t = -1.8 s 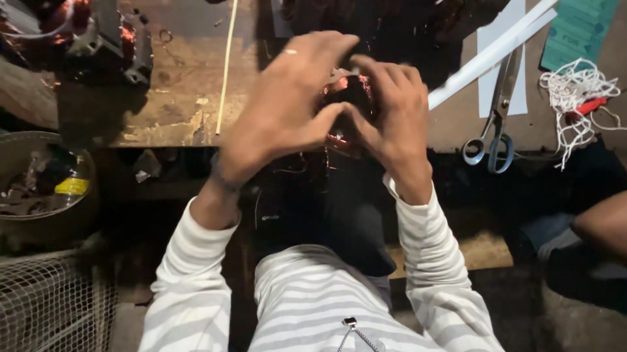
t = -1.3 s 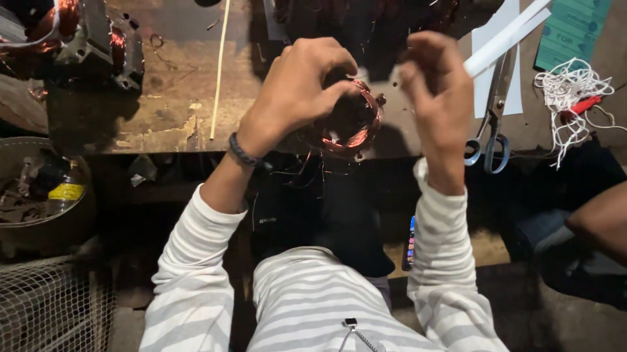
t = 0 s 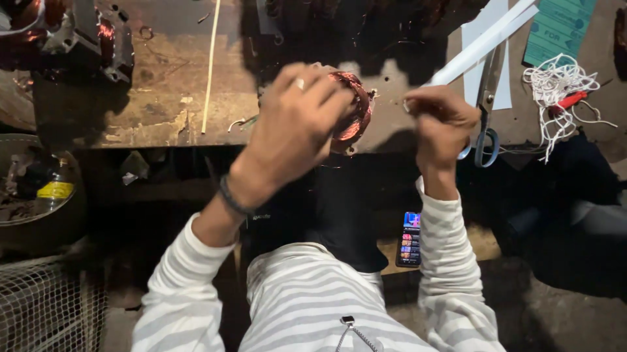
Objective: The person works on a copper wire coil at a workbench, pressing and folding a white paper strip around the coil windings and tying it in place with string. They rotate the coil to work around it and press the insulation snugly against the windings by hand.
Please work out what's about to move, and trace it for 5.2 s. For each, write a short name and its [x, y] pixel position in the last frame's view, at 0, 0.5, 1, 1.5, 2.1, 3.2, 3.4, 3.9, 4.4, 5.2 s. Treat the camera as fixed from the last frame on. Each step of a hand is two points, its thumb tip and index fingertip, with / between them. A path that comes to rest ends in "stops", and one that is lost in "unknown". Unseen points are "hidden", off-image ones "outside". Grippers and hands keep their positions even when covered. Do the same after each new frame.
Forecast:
left hand: [343, 124]/[349, 99] [338, 122]/[345, 96] [331, 98]/[356, 76] [338, 98]/[358, 75] [324, 90]/[308, 32] [343, 80]/[366, 46] [327, 85]/[325, 40] [348, 90]/[361, 88] [346, 94]/[368, 77] [354, 75]/[364, 67]
right hand: [408, 108]/[407, 100] [358, 172]/[359, 124] [359, 162]/[345, 128] [353, 144]/[337, 134] [381, 124]/[369, 94] [329, 156]/[329, 125] [370, 132]/[360, 108] [332, 144]/[326, 125] [353, 145]/[339, 127] [362, 133]/[352, 102]

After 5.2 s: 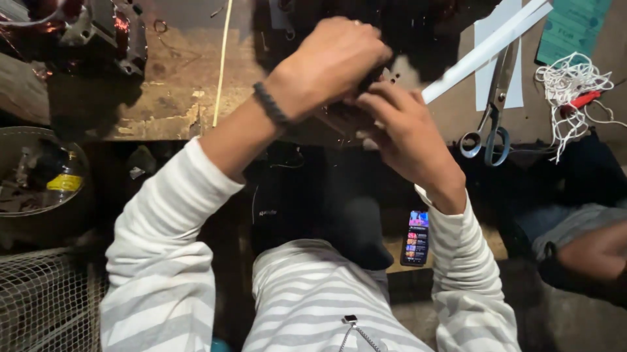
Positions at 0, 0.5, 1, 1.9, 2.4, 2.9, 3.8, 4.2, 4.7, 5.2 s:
left hand: [362, 68]/[372, 60] [357, 81]/[382, 62] [334, 143]/[350, 126] [324, 147]/[345, 131] [299, 159]/[314, 146] [355, 141]/[361, 110] [354, 141]/[357, 114] [348, 137]/[358, 115] [354, 141]/[357, 115] [355, 143]/[357, 115]
right hand: [369, 128]/[360, 96] [352, 131]/[354, 114] [371, 143]/[365, 137] [423, 121]/[419, 113] [358, 144]/[374, 123] [409, 134]/[402, 141] [379, 148]/[402, 130] [358, 131]/[375, 126] [370, 139]/[383, 140] [406, 214]/[425, 215]

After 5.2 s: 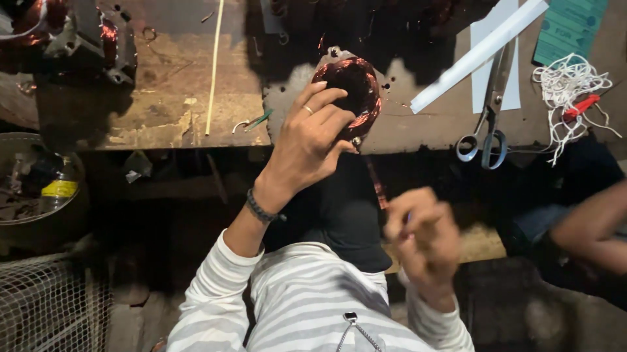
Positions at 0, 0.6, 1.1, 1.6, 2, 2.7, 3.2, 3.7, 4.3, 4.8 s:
stator with copper wire coil: [345, 98] [342, 100] [346, 98] [339, 100] [340, 103] [342, 106] [340, 104] [340, 103] [339, 103] [332, 107]
left hand: [352, 147]/[352, 119] [350, 152]/[356, 120] [184, 131]/[182, 113] [365, 144]/[339, 77] [336, 151]/[347, 77] [346, 147]/[348, 126] [336, 151]/[347, 126] [337, 151]/[348, 125] [328, 147]/[343, 129] [148, 202]/[120, 195]
right hand: [403, 217]/[422, 217] [360, 171]/[363, 155] [386, 116]/[397, 105] [398, 109]/[400, 102] [372, 119]/[368, 121] [361, 151]/[367, 137] [359, 206]/[358, 203] [430, 176]/[431, 169] [355, 206]/[356, 212] [367, 147]/[380, 130]

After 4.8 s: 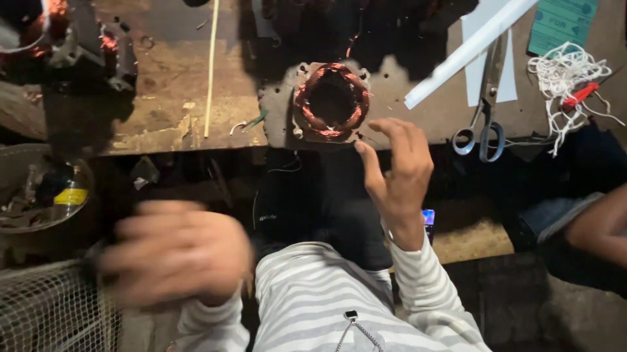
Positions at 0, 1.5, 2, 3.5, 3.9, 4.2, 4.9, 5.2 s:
stator with copper wire coil: [331, 102] [343, 101] [343, 100] [344, 98] [345, 97] [345, 91] [347, 96] [343, 96]
left hand: [151, 196]/[124, 190] [349, 156]/[350, 117] [354, 149]/[347, 120] [333, 156]/[277, 111] [356, 141]/[293, 73] [344, 139]/[282, 57] [345, 143]/[288, 59] [343, 141]/[284, 62]
right hand: [366, 141]/[379, 124] [353, 136]/[368, 123] [381, 158]/[388, 160] [481, 101]/[475, 107] [368, 133]/[374, 131] [403, 166]/[405, 167] [363, 140]/[379, 129] [355, 139]/[367, 135]

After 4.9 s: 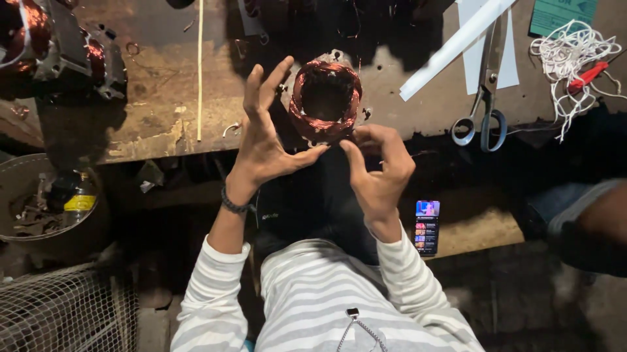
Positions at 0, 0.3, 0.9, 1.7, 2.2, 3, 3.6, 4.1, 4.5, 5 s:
left hand: [330, 145]/[257, 69] [328, 144]/[254, 72] [325, 147]/[266, 66] [318, 149]/[247, 62] [317, 142]/[240, 58] [312, 140]/[320, 128] [305, 147]/[323, 127] [334, 136]/[335, 121] [331, 134]/[333, 124] [329, 144]/[329, 124]
right hand: [347, 142]/[362, 130] [339, 141]/[350, 137] [347, 133]/[364, 124] [387, 202]/[389, 198] [350, 138]/[353, 136] [332, 142]/[362, 99] [481, 139]/[474, 134] [347, 142]/[348, 129] [372, 172]/[372, 166] [505, 155]/[510, 145]

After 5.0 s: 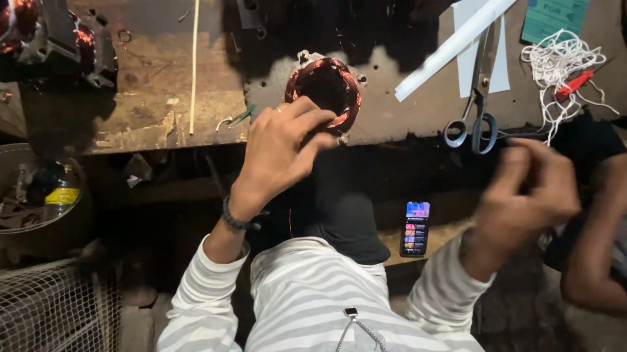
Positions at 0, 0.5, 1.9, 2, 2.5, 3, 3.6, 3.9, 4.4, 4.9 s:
left hand: [330, 139]/[331, 119] [334, 152]/[337, 119] [111, 196]/[112, 177] [238, 167]/[224, 144] [339, 143]/[332, 115] [326, 148]/[325, 126] [327, 149]/[325, 127] [326, 147]/[323, 126] [308, 152]/[309, 126] [304, 148]/[296, 127]
right hand: [503, 157]/[509, 147] [336, 131]/[356, 126] [361, 139]/[370, 130] [353, 136]/[361, 130] [380, 141]/[387, 132] [454, 167]/[457, 165] [342, 136]/[350, 131] [337, 147]/[346, 150] [359, 214]/[364, 216] [386, 160]/[396, 144]

